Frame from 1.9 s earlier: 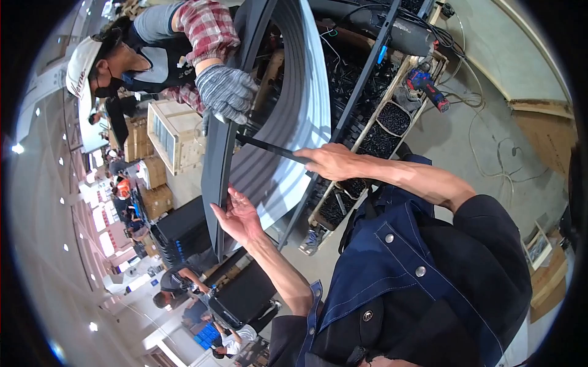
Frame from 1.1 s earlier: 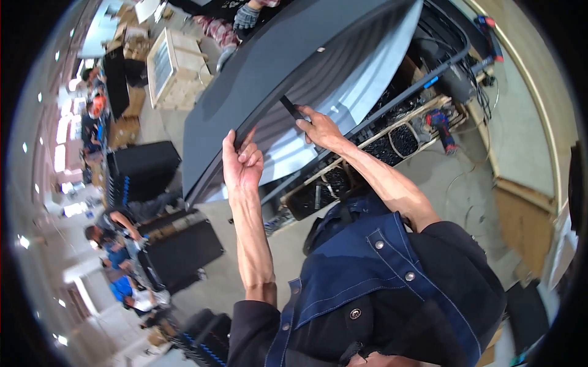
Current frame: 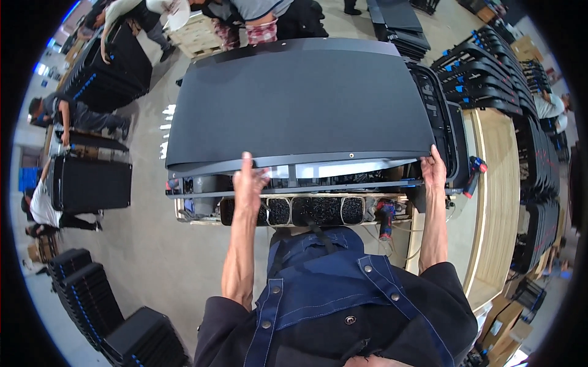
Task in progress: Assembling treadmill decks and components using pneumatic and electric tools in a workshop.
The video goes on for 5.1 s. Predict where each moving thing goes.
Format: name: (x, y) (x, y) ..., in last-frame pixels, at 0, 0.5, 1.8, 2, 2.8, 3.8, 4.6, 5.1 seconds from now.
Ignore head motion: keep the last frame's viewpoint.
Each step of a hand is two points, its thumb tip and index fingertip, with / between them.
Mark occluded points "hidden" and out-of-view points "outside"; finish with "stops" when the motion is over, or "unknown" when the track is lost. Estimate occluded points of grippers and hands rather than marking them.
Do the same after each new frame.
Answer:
dark gray treadmill deck with belt: (299, 106) (289, 117) (306, 122) (312, 125) (286, 115) stops
black pneumatic wrench: hidden hidden hidden hidden (435, 208) (462, 262) (337, 200) (348, 195)
left hand: (248, 153)/(255, 165) (223, 171)/(221, 176) (201, 193)/(212, 187) (200, 190)/(209, 187) (272, 259)/(272, 265) (239, 211)/(238, 209) (289, 233)/(298, 226) (306, 231)/(307, 224)
right hand: (434, 146)/(427, 145) (428, 160)/(424, 174) (420, 182)/(428, 182) (419, 184)/(424, 184) (425, 209)/(435, 207) (479, 259)/(470, 243) (349, 179)/(342, 164) (362, 176)/(357, 165)

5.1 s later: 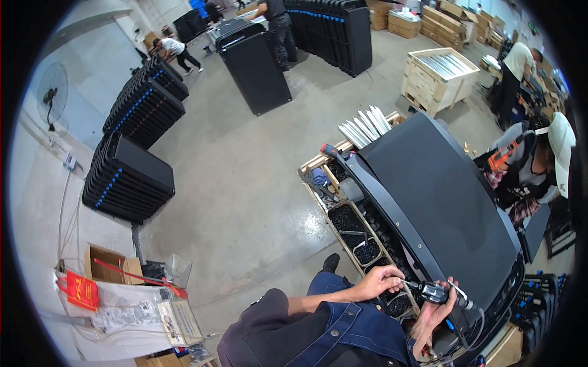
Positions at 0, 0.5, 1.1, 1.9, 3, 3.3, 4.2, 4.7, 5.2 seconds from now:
black pneumatic wrench: (434, 293) (447, 282) (463, 239) (446, 255) (446, 255) (446, 255) (446, 255) (446, 255) (453, 245)
L-shaped metal socket wrench: (359, 246) (359, 246) (359, 246) (359, 246) (352, 261) (355, 271) (390, 271) (391, 269) (385, 278)
left hand: (401, 281)/(405, 279) (409, 261)/(413, 265) (412, 237)/(411, 252) (344, 229)/(344, 230) (365, 252)/(365, 257) (369, 259)/(369, 264) (394, 276)/(394, 270) (392, 270)/(394, 265) (409, 258)/(408, 264)
right hand: (455, 290)/(457, 282) (448, 281)/(467, 270) (442, 235)/(454, 224) (389, 274)/(393, 269) (374, 267)/(376, 266) (378, 255)/(376, 256) (408, 276)/(403, 272) (400, 273)/(398, 273) (436, 244)/(456, 230)

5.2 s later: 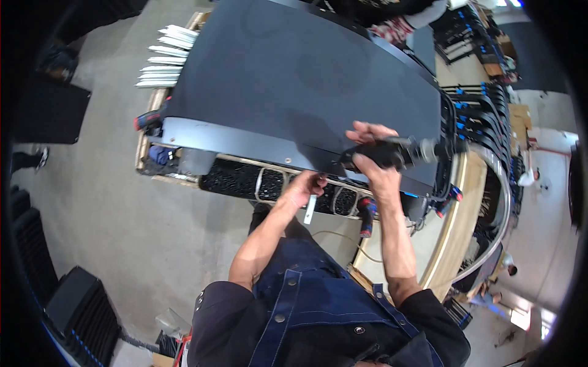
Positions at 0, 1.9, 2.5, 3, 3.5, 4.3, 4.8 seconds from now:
black pneumatic wrench: (381, 153) (365, 170) (430, 268) (417, 221) (415, 216) stops
L-shaped metal socket wrench: (311, 204) (245, 175) hidden hidden hidden (236, 180) (236, 180)
orange pneumatic screwdriver: hidden hidden hidden (404, 213) (404, 213) (407, 235) (401, 268)
left hand: (319, 167)/(322, 171) (239, 176)/(238, 168) (304, 163)/(307, 160) (293, 151)/(300, 156) (290, 156)/(302, 168) (308, 203)/(299, 191) (299, 195)/(300, 191)
right hand: (355, 163)/(372, 129) (336, 170)/(349, 139) (438, 261)/(434, 264) (409, 220)/(416, 217) (408, 244)/(402, 238) (396, 229)/(397, 226) (414, 274)/(404, 265)

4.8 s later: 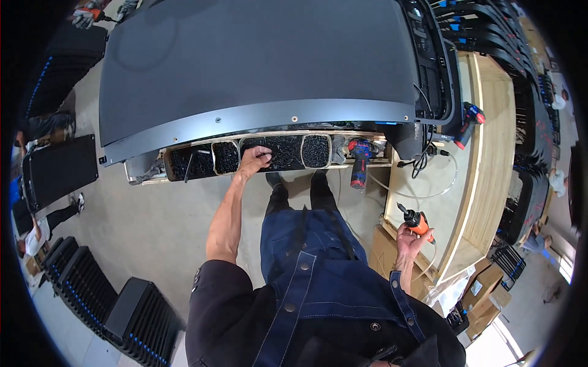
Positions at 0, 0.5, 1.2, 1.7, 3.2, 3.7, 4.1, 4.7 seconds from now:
orange pneumatic screwdriver: (416, 222) (439, 255) (411, 237) (404, 180) (454, 117) (459, 120) (460, 118) (453, 150)
left hand: (269, 156)/(271, 152) (268, 148)/(274, 144) (269, 148)/(275, 147) (285, 169)/(291, 166) (394, 143)/(401, 143) (384, 149)/(390, 158) (345, 144)/(350, 147) (345, 142)/(354, 139)
right hand: (434, 229)/(421, 218) (461, 257)/(456, 241) (418, 241)/(430, 211) (411, 180)/(412, 152) (431, 115)/(442, 94) (439, 111)/(456, 95) (437, 112)/(452, 98) (462, 150)/(464, 121)

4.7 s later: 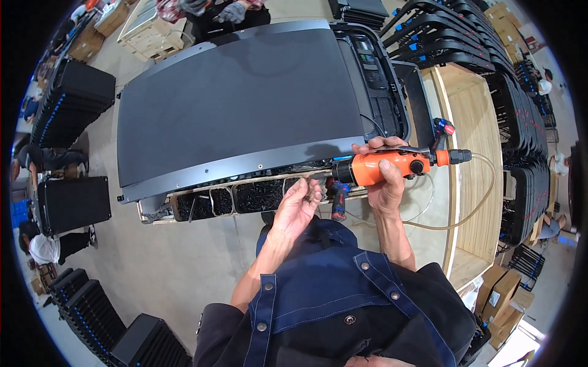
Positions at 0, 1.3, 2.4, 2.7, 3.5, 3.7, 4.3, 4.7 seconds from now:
orange pneumatic screwdriver: (386, 167) (277, 166) (255, 177) (210, 186) (174, 182) (174, 182) (179, 192) (138, 195)
left hand: (300, 180)/(308, 176) (256, 198)/(270, 196) (207, 192)/(216, 192) (192, 186)/(200, 190) (177, 210)/(191, 208) (169, 210)/(181, 209) (160, 208)/(172, 209) (137, 198)/(147, 196)
right hand: (383, 165)/(386, 139) (244, 167)/(254, 147) (231, 178)/(240, 150) (185, 189)/(195, 164) (155, 189)/(151, 174) (150, 191)/(147, 168) (153, 196)/(160, 173) (115, 205)/(114, 184)

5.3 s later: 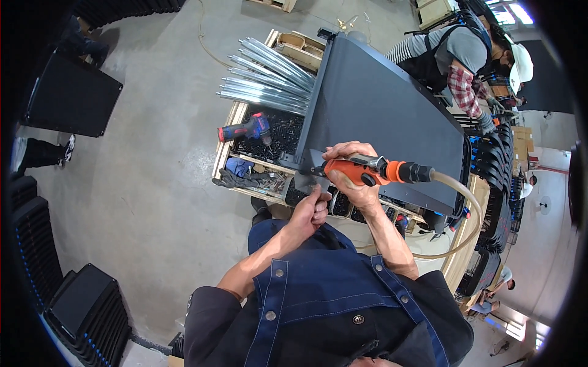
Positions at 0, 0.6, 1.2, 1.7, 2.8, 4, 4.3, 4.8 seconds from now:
orange pneumatic screwdriver: (360, 171) (398, 203) (428, 259) (422, 224) (420, 225) (420, 225) hidden hidden
steel roller with black pulley: hidden hidden hidden hidden (408, 272) (442, 247) (441, 244) (430, 246)
left hand: (317, 185)/(328, 198) (329, 211)/(334, 213) (346, 207)/(341, 206) (351, 229)/(348, 230) (446, 266)/(448, 264) (469, 269)/(473, 266) (474, 253)/(473, 243) (467, 238)/(457, 236)
right hand: (329, 171)/(343, 152) (378, 202)/(398, 176) (430, 254)/(431, 257) (420, 224)/(423, 221) (403, 275)/(400, 276) (475, 273)/(469, 268) (452, 206)/(449, 203) (440, 191)/(441, 187)

